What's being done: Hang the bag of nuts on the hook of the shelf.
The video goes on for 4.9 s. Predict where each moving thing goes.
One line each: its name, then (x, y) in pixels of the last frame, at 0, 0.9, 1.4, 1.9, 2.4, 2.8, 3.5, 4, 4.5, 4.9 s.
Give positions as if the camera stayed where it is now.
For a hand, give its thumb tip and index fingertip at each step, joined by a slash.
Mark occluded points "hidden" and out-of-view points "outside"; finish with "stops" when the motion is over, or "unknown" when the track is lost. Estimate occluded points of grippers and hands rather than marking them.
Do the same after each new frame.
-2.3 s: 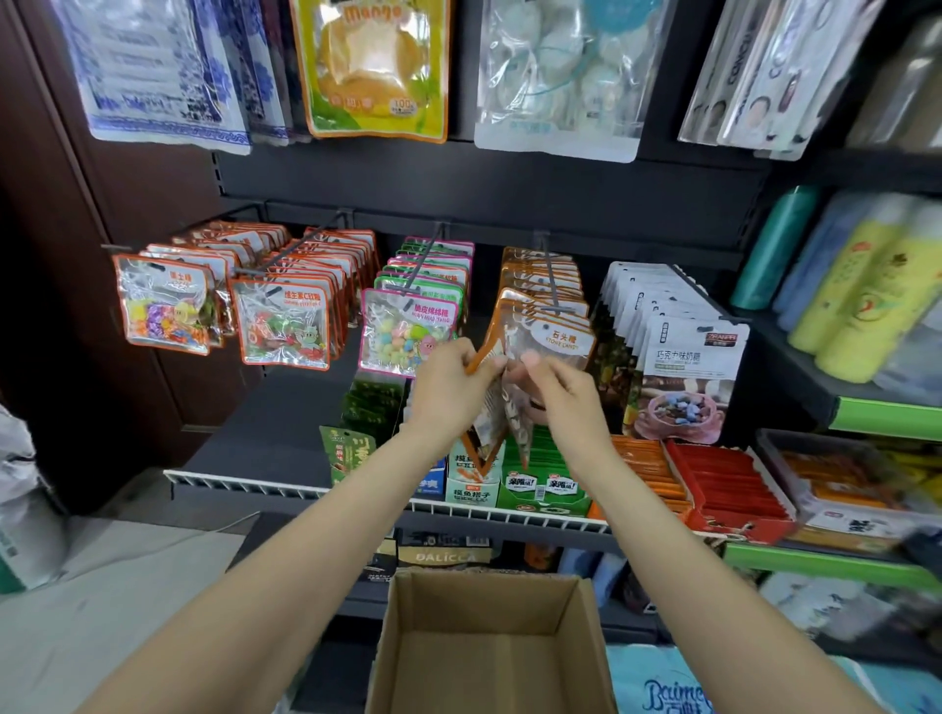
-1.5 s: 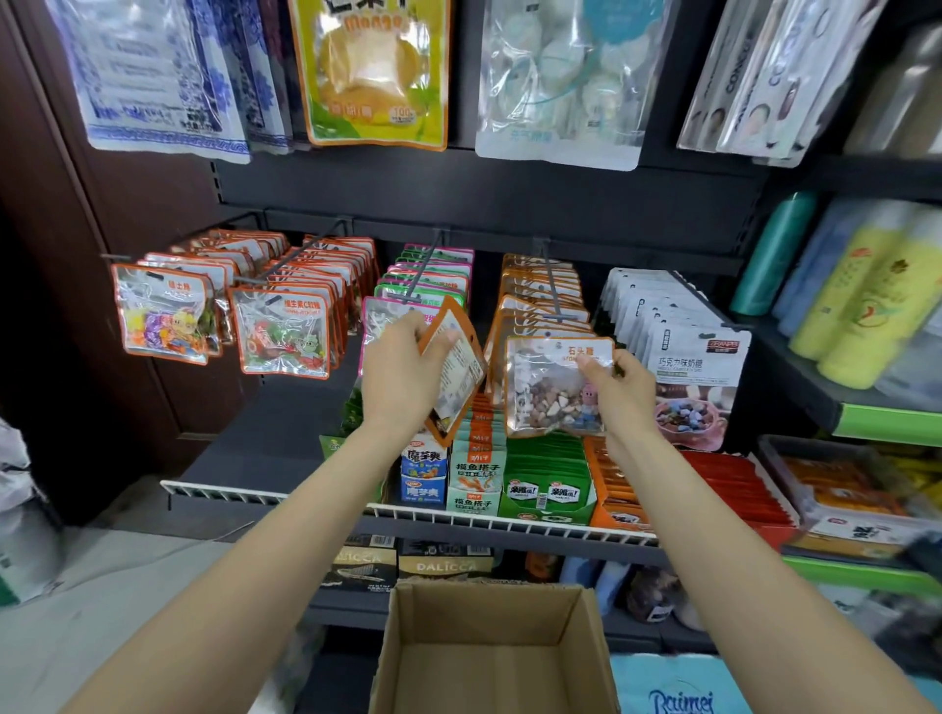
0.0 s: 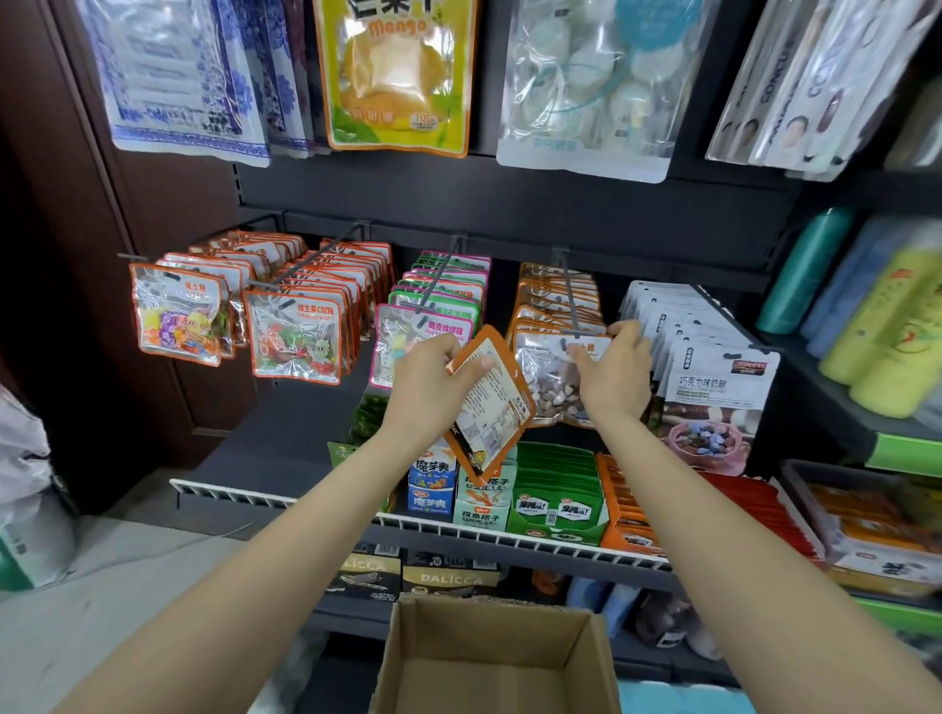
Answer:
orange-edged bag of pebble candy: (489, 403) (512, 405) (568, 418) (568, 422) (562, 390) (562, 385) (555, 358) (558, 363) (559, 369) (559, 372)
left hand: (491, 351)/(452, 373) (494, 349)/(483, 379) (582, 416)/(557, 407) (565, 425)/(561, 357) (560, 397)/(541, 335) (561, 394)/(546, 330) (531, 385)/(539, 314) (563, 398)/(502, 321) (566, 404)/(518, 325) (542, 322)/(528, 311)
right hand: (575, 342)/(611, 333) (581, 361)/(619, 345) (564, 371)/(547, 392) (582, 385)/(593, 353) (574, 386)/(588, 345) (569, 384)/(589, 343) (558, 396)/(582, 333) (541, 387)/(624, 321) (549, 387)/(593, 325) (566, 354)/(605, 315)

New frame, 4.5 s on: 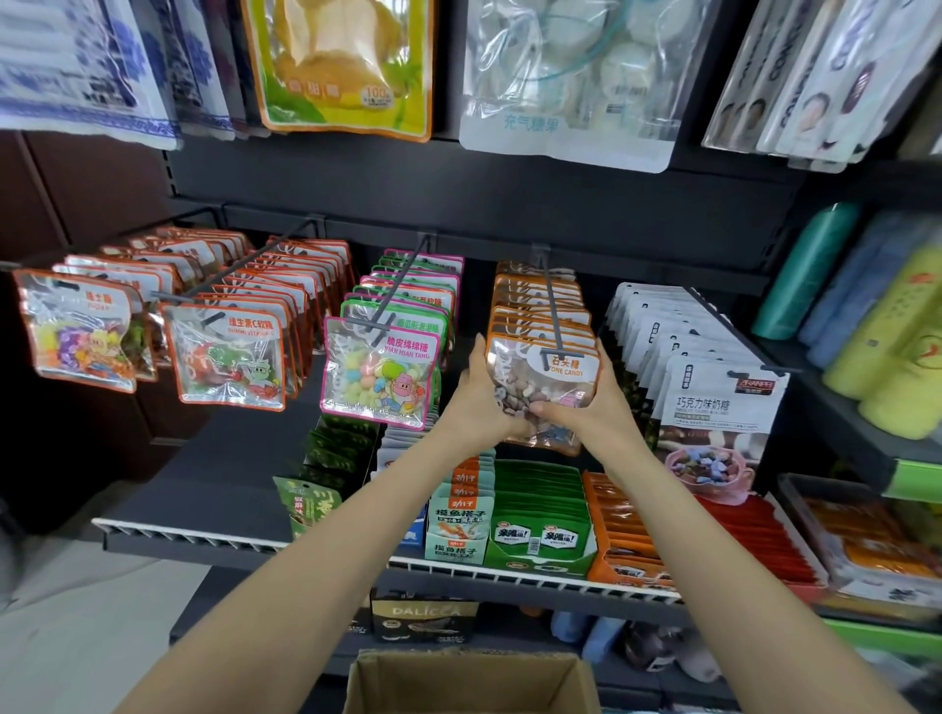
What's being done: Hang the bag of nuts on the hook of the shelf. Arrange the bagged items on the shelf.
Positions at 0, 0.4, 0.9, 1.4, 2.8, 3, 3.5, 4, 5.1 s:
bunch of white chocolate candy bags: (709, 400) (709, 400) (709, 400) (709, 400) (682, 372) (689, 377) (674, 388) (660, 390) (698, 386)
left hand: (548, 430)/(493, 336) (520, 337)/(504, 320) (526, 310)/(522, 294) (601, 343)/(612, 329) (681, 408)/(677, 303) (711, 404)/(672, 305) (680, 313)/(661, 302) (655, 294)/(650, 270) (540, 362)/(543, 355)
right hand: (529, 412)/(578, 338) (548, 373)/(592, 325) (574, 307)/(574, 297) (668, 379)/(638, 368) (682, 397)/(738, 330) (686, 409)/(754, 323) (723, 320)/(707, 302) (688, 299)/(679, 283) (655, 382)/(628, 362)

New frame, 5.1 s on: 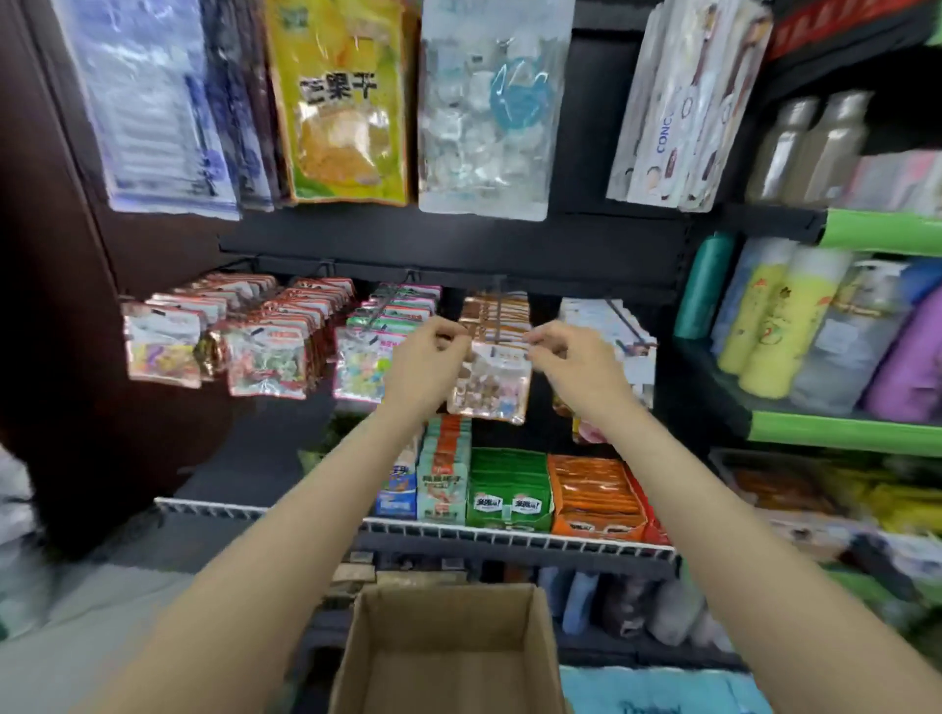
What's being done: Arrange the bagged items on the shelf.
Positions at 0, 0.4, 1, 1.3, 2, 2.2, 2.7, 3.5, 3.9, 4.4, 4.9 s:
bunch of pink and green candy bags: (371, 353) (380, 358) (395, 357) (401, 351) (398, 366) (400, 369) (395, 362) (394, 352) stops
left hand: (464, 338)/(468, 335) (340, 384)/(322, 341) (378, 378)/(358, 312) (381, 368)/(370, 306) (383, 295)/(398, 299) (386, 303)/(395, 298) (377, 296)/(385, 300) (198, 353)/(209, 313) (233, 356)/(240, 292) (252, 339)/(264, 286) (267, 301)/(285, 296)
right hand: (530, 345)/(518, 336) (392, 399)/(421, 352) (384, 374)/(406, 317) (385, 362)/(407, 309) (408, 298)/(415, 280) (406, 302)/(417, 297) (402, 300)/(411, 294) (268, 352)/(275, 321) (266, 372)/(288, 302) (286, 351)/(304, 291) (298, 305)/(316, 291)

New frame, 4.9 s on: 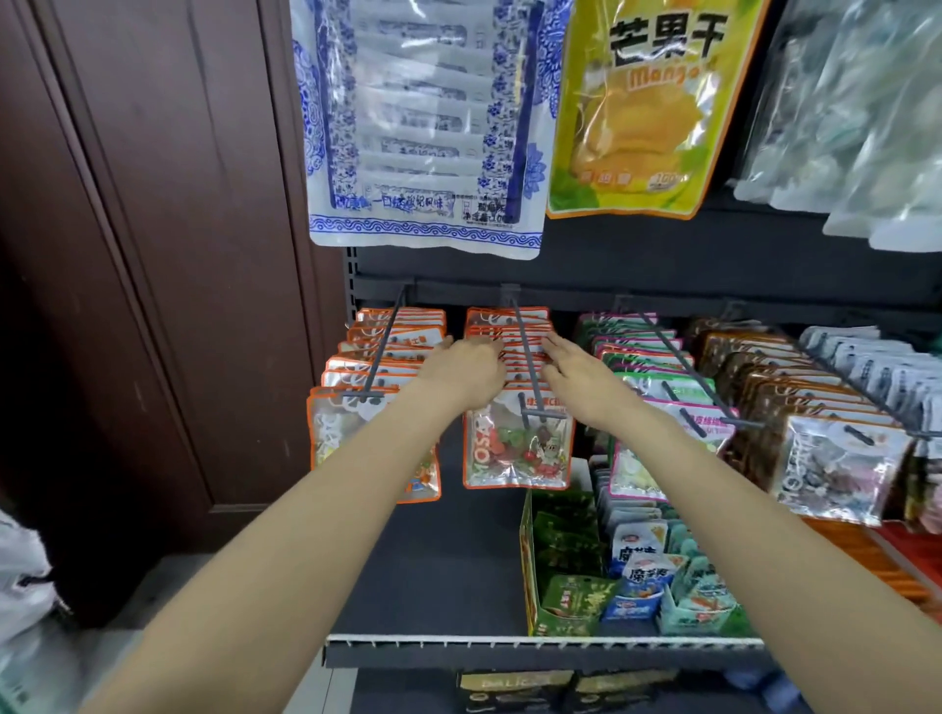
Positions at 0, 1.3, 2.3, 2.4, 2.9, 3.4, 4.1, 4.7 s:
bunch of orange-edged colorful fruit candy bags: (365, 412) (365, 412) (384, 422) (384, 423) (391, 403) (400, 411) (412, 414) (394, 412)
left hand: (495, 357)/(498, 344) (491, 320)/(497, 312) (302, 388)/(341, 331) (325, 439)/(348, 349) (360, 427)/(367, 336) (360, 322)/(373, 308) (377, 308)/(385, 293) (375, 310)/(389, 304)
right hand: (541, 361)/(542, 334) (523, 316)/(526, 306) (399, 427)/(409, 345) (381, 457)/(408, 352) (380, 430)/(405, 338) (421, 328)/(420, 298) (400, 318)/(413, 298) (408, 335)/(402, 324)

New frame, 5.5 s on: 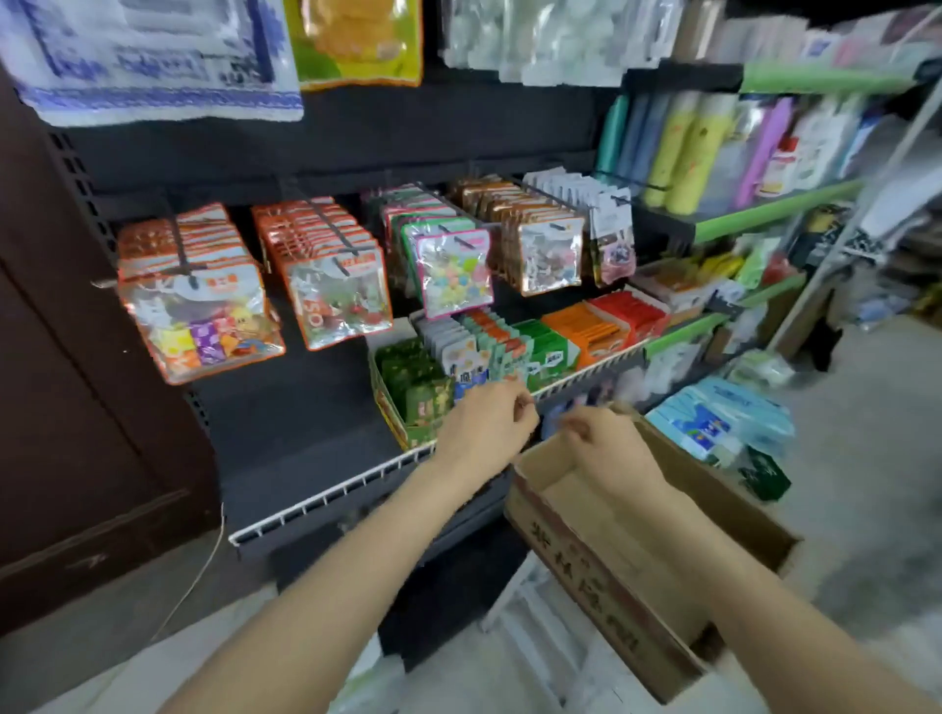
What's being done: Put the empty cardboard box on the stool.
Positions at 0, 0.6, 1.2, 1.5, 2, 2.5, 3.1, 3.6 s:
empty cardboard box: (648, 545) (677, 541) (920, 662) outside outside outside outside outside
left hand: (531, 399)/(535, 403) (596, 579)/(601, 572) (894, 659)/(873, 615) outside outside outside outside outside
right hand: (571, 429)/(553, 425) (659, 651)/(663, 626) outside outside outside outside outside outside

